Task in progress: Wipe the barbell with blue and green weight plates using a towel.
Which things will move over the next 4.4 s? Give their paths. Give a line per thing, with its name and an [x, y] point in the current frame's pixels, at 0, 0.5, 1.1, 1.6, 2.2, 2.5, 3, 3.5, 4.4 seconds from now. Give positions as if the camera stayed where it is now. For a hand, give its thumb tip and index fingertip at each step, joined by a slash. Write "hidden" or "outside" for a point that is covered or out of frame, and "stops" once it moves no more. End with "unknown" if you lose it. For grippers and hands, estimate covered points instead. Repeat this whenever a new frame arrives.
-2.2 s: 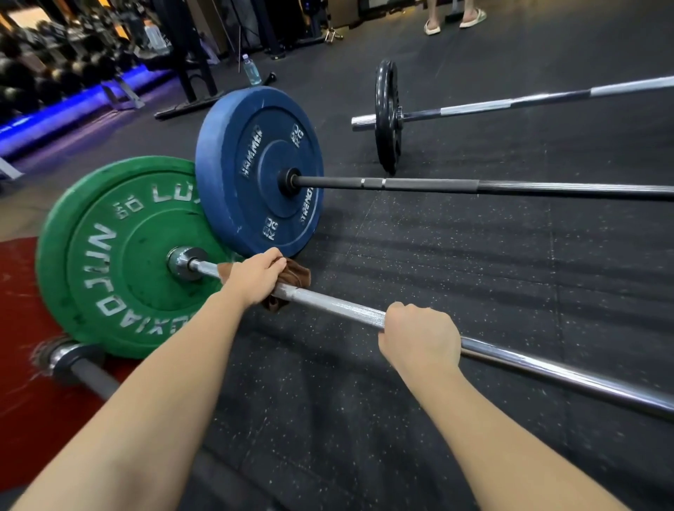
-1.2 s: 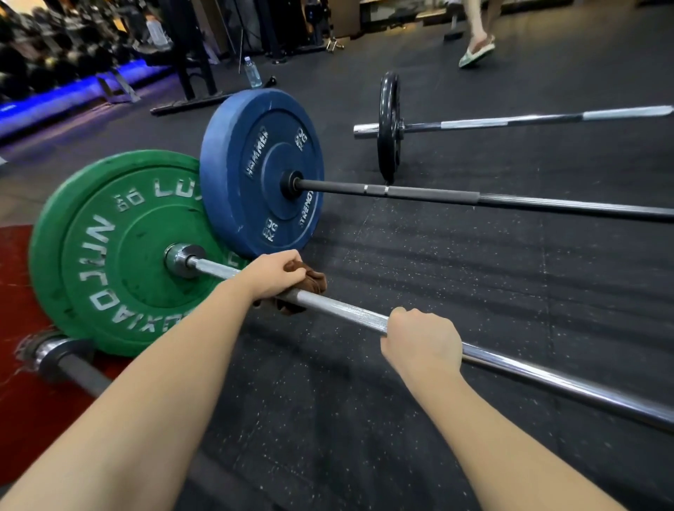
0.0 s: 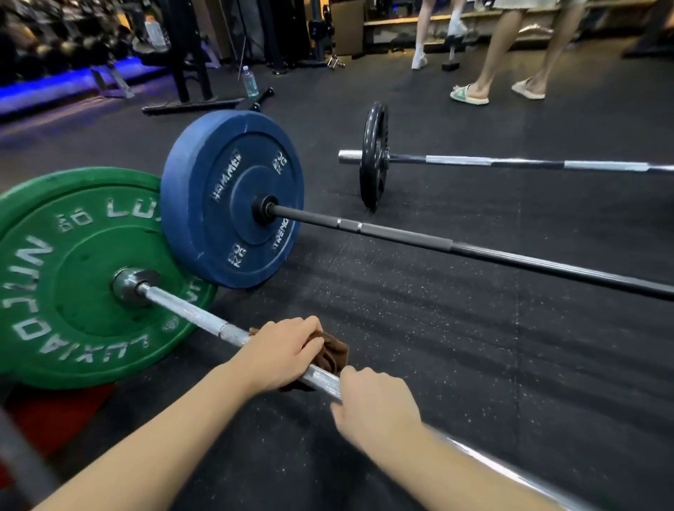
brown towel: [324, 355] [320, 350] [282, 331] [366, 370] [336, 361] [365, 363] [329, 357] [352, 373] [339, 367]
left hand: [321, 335]/[317, 342] [318, 338]/[314, 330] [284, 319]/[276, 318] [359, 351]/[352, 355] [335, 337]/[324, 340] [356, 353]/[351, 351] [331, 337]/[322, 340] [355, 351]/[347, 352] [355, 359]/[343, 354]
right hand: [334, 393]/[347, 387] [450, 463]/[456, 437] [437, 450]/[449, 430] [439, 448]/[450, 427] [439, 448]/[452, 431] [439, 446]/[449, 426] [441, 447]/[454, 433] [440, 446]/[457, 435] [440, 449]/[458, 437]

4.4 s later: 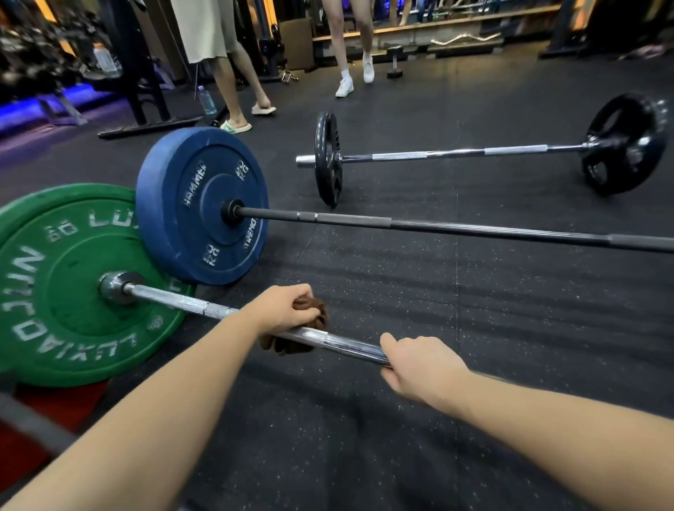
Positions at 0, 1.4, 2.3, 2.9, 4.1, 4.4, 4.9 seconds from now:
brown towel: [304, 320] [302, 335] [317, 348] [325, 338] [450, 356] [424, 363] [503, 379]
left hand: [317, 313]/[306, 311] [323, 311]/[307, 316] [338, 318]/[322, 318] [341, 318]/[326, 318] [461, 355]/[457, 350] [439, 345]/[427, 348] [519, 369]/[499, 361]
right hand: [384, 363]/[395, 352] [449, 382]/[462, 375] [454, 381]/[462, 377] [467, 390]/[478, 382] [468, 388]/[482, 374] [586, 428]/[615, 416] [610, 421]/[607, 417]

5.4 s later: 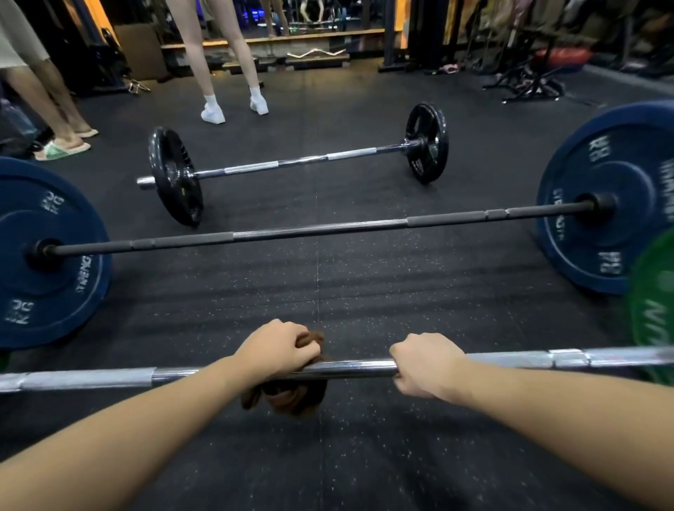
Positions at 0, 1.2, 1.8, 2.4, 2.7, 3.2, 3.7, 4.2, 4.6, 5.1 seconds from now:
brown towel: [295, 381] [358, 370] [249, 387] [325, 385] [268, 381] [394, 369] [350, 379] [375, 383] [428, 377] [398, 369]
left hand: [313, 343]/[296, 355] [368, 339]/[355, 346] [281, 347]/[268, 352] [340, 345]/[327, 348] [287, 345]/[275, 352] [397, 342]/[384, 340] [366, 342]/[351, 343] [402, 348]/[380, 349] [446, 342]/[426, 343] [412, 347]/[402, 344]
right hand: [401, 368]/[408, 365] [397, 365]/[401, 357] [397, 367]/[404, 359] [394, 368]/[401, 354] [462, 368]/[462, 360] [462, 362]/[459, 357] [464, 363]/[461, 356] [558, 393]/[533, 337] [540, 393]/[546, 360] [566, 393]/[551, 352]

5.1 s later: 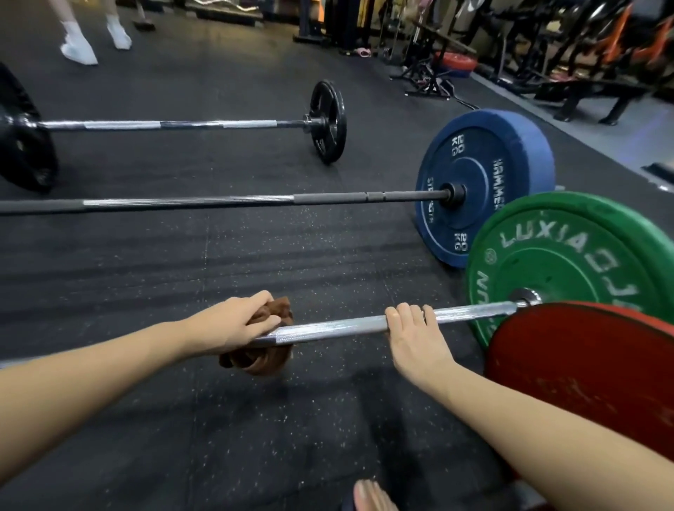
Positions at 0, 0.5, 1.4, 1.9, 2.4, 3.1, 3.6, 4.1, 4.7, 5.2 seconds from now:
brown towel: [263, 341] [321, 330] [336, 333] [337, 338] [342, 339] [370, 327] [385, 321] [416, 327] [449, 326] [436, 321]
left hand: [278, 319]/[270, 317] [337, 314]/[323, 307] [349, 309]/[336, 308] [346, 313]/[337, 305] [354, 309]/[343, 310] [385, 314]/[377, 308] [395, 308]/[389, 300] [421, 306]/[421, 302] [471, 296]/[474, 292] [439, 299]/[450, 296]
right hand: [409, 349]/[400, 316] [400, 342]/[398, 315] [385, 344]/[394, 317] [397, 336]/[406, 322] [404, 334]/[402, 311] [437, 328]/[437, 301] [463, 323]/[481, 317] [459, 320]/[481, 324] [464, 318]/[467, 328] [475, 320]/[471, 330]

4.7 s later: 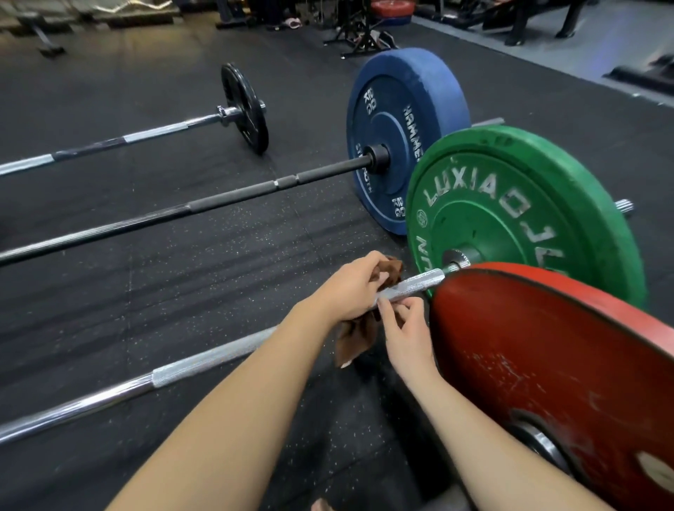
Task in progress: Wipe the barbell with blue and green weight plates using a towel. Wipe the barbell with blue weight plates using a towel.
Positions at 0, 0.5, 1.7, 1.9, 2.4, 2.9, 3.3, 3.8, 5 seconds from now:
brown towel: [365, 314] [343, 313] [303, 240] [270, 248] [304, 186] [311, 226] [350, 202] [348, 164] [320, 170]
left hand: [382, 275]/[388, 269] [343, 287]/[356, 281] [293, 202]/[297, 197] [269, 194]/[272, 212] [168, 202]/[164, 198] [175, 228]/[157, 206] [181, 233]/[155, 209] [182, 243]/[150, 231] [176, 244]/[154, 229]
right hand: [382, 300]/[393, 309] [396, 299]/[395, 311] [287, 279]/[339, 225] [258, 235]/[288, 216] [299, 176]/[292, 173] [320, 213]/[316, 209] [356, 194]/[360, 189] [360, 168]/[352, 151] [331, 183]/[323, 170]

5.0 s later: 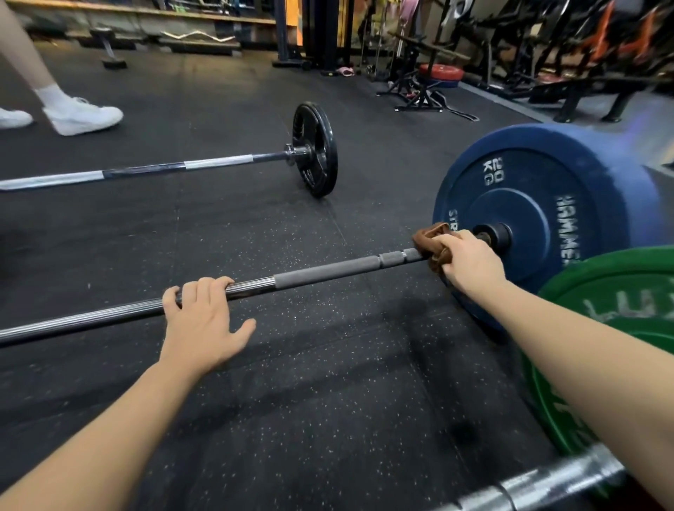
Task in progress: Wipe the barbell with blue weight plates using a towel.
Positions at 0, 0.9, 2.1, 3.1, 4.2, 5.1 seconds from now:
brown towel: [432, 244] [414, 244] [386, 247] [319, 260] [297, 265] [149, 305]
left hand: [251, 320]/[223, 292] [249, 322]/[223, 292] [249, 325]/[223, 289] [249, 331]/[230, 271] [141, 347]/[117, 305] [104, 352]/[111, 293]
right hand: [446, 263]/[434, 244] [423, 258]/[416, 248] [399, 259]/[392, 251] [337, 275]/[327, 264] [309, 276]/[307, 271] [158, 332]/[149, 304]

